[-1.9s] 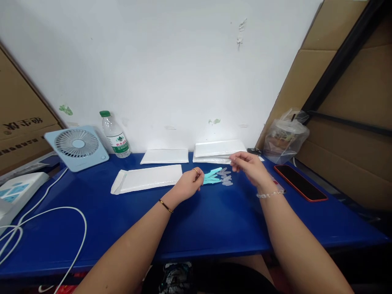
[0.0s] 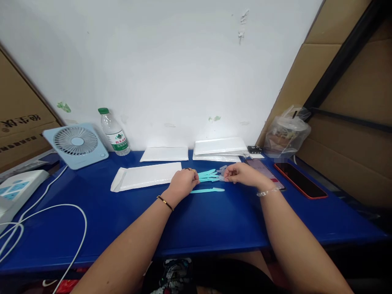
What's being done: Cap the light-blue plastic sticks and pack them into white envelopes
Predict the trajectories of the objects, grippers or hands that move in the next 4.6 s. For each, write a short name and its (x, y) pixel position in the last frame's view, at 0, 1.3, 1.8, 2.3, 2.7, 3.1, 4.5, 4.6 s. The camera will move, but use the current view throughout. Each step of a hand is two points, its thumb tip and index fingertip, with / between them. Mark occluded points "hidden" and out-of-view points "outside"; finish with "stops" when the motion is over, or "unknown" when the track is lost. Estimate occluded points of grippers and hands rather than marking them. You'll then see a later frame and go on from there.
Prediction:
left hand: (198, 181)/(197, 182) (198, 181)/(198, 179) (196, 178)/(194, 181) (197, 181)/(194, 182) (194, 170)/(196, 171) (197, 169)/(196, 175) (197, 181)/(195, 182) (198, 182)/(195, 182)
right hand: (225, 181)/(226, 182) (226, 181)/(225, 179) (228, 183)/(229, 183) (234, 180)/(233, 179) (234, 173)/(234, 174) (231, 175)/(232, 175) (222, 182)/(223, 182) (220, 182)/(221, 183)

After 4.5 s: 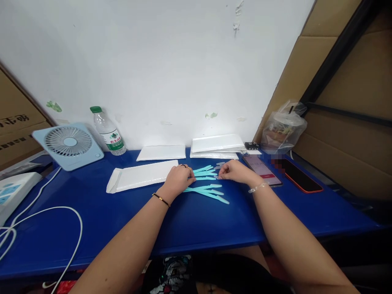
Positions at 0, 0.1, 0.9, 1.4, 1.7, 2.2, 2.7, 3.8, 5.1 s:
left hand: (195, 179)/(192, 180) (195, 180)/(193, 180) (203, 182)/(206, 178) (205, 185)/(203, 183) (205, 186)/(203, 184) (205, 186)/(203, 183) (207, 188)/(206, 183) (193, 171)/(192, 175) (197, 174)/(197, 172)
right hand: (220, 179)/(221, 179) (218, 180)/(219, 180) (229, 171)/(224, 171) (229, 176)/(225, 176) (223, 178)/(221, 178) (222, 175)/(219, 174) (221, 178)/(219, 178) (220, 166)/(219, 168) (225, 167)/(224, 166)

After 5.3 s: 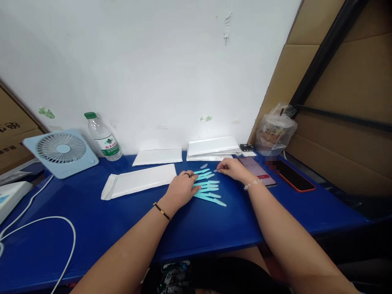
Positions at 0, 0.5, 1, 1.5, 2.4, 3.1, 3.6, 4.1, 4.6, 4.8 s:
bunch of light-blue plastic sticks: (206, 186) (206, 186) (206, 186) (206, 186) (209, 186) (213, 205) (220, 199) (212, 240) hidden (260, 221)
left hand: (199, 185)/(199, 177) (201, 187)/(199, 179) (200, 186)/(199, 175) (198, 186)/(194, 174) (207, 191)/(200, 174) (208, 199)/(206, 195) (219, 184)/(215, 185) (222, 190)/(215, 201) (195, 212)/(193, 179) (161, 194)/(157, 166)
right hand: (219, 171)/(218, 171) (216, 171)/(213, 172) (210, 165)/(205, 164) (214, 163)/(214, 165) (208, 170)/(207, 171) (221, 200)/(212, 196) (209, 188)/(201, 168) (201, 180)/(192, 160) (240, 173)/(245, 179) (233, 177)/(238, 178)

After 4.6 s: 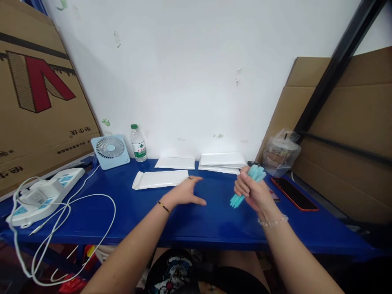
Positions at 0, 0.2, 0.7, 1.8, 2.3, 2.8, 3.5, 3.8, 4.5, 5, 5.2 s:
white padded envelope: (160, 179) (161, 178) (177, 161) (204, 175) (209, 176) (211, 175) (211, 168) (210, 167) (204, 169) (215, 149) (224, 152)
bunch of light-blue plastic sticks: (247, 186) (243, 193) (224, 188) (239, 169) (253, 156) (239, 162) (226, 140) hidden hidden hidden hidden
left hand: (204, 204)/(204, 181) (177, 191)/(175, 169) (172, 146)/(177, 147) (202, 166)/(211, 164) (205, 170)/(211, 168) (207, 172)/(214, 167) (205, 169)/(218, 166) (203, 169)/(214, 164) (195, 175)/(208, 172) (182, 175)/(191, 176) (171, 168)/(177, 169)
right hand: (240, 175)/(243, 181) (236, 181)/(240, 184) (210, 193)/(213, 179) (233, 158)/(228, 165) (254, 140)/(244, 150) (233, 150)/(228, 150) (208, 144)/(211, 146) (205, 145)/(208, 146) (212, 157)/(202, 148) (231, 136)/(230, 136) (241, 148)/(241, 149)

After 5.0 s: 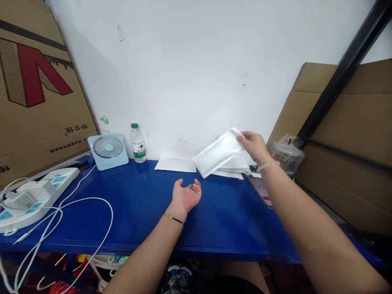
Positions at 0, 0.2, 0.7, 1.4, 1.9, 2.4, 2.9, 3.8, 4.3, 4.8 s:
white padded envelope: (219, 153) (227, 155) (226, 159) stops
white padded envelope: (175, 165) (175, 165) (173, 164) (188, 175) (207, 185) (208, 164) (206, 164) (190, 177) (178, 172) hidden
left hand: (185, 179)/(194, 180) (173, 171)/(179, 172) (168, 172)/(170, 175) (190, 172)/(199, 172) (204, 183)/(210, 178) (214, 165)/(218, 160) (197, 165)/(208, 158) (171, 185)/(183, 172) (166, 183)/(170, 171) unknown
right hand: (238, 140)/(236, 139) (245, 152)/(245, 153) (189, 174)/(187, 164) (203, 181)/(200, 179) (234, 166)/(225, 161) (223, 172)/(216, 170) (223, 169)/(221, 177) (219, 176)/(218, 182) (227, 174)/(225, 173) (229, 172)/(228, 171)

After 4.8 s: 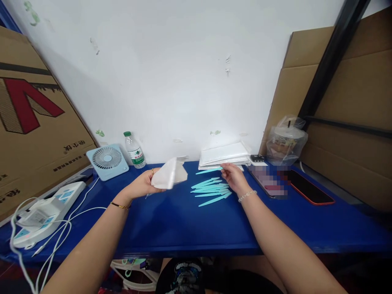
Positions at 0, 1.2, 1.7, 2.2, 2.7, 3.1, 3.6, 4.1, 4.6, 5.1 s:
bunch of light-blue plastic sticks: (211, 190) (218, 204) (209, 202) stops
light-blue plastic stick: (209, 171) (207, 168) (205, 178) (206, 177) (206, 177) (211, 181) stops
light-blue plastic stick: hidden hidden (207, 196) (206, 195) (208, 184) stops
light-blue plastic stick: hidden hidden hidden hidden (208, 198) (208, 198) (214, 195) (213, 189) stops
right hand: (223, 167)/(222, 165) (220, 168)/(220, 167) (219, 176)/(220, 176) (220, 194)/(221, 191) (224, 185)/(226, 183) (223, 181)/(224, 179) (222, 198)/(225, 196) (226, 185)/(225, 177) (228, 195)/(228, 194) (227, 199)/(227, 198)

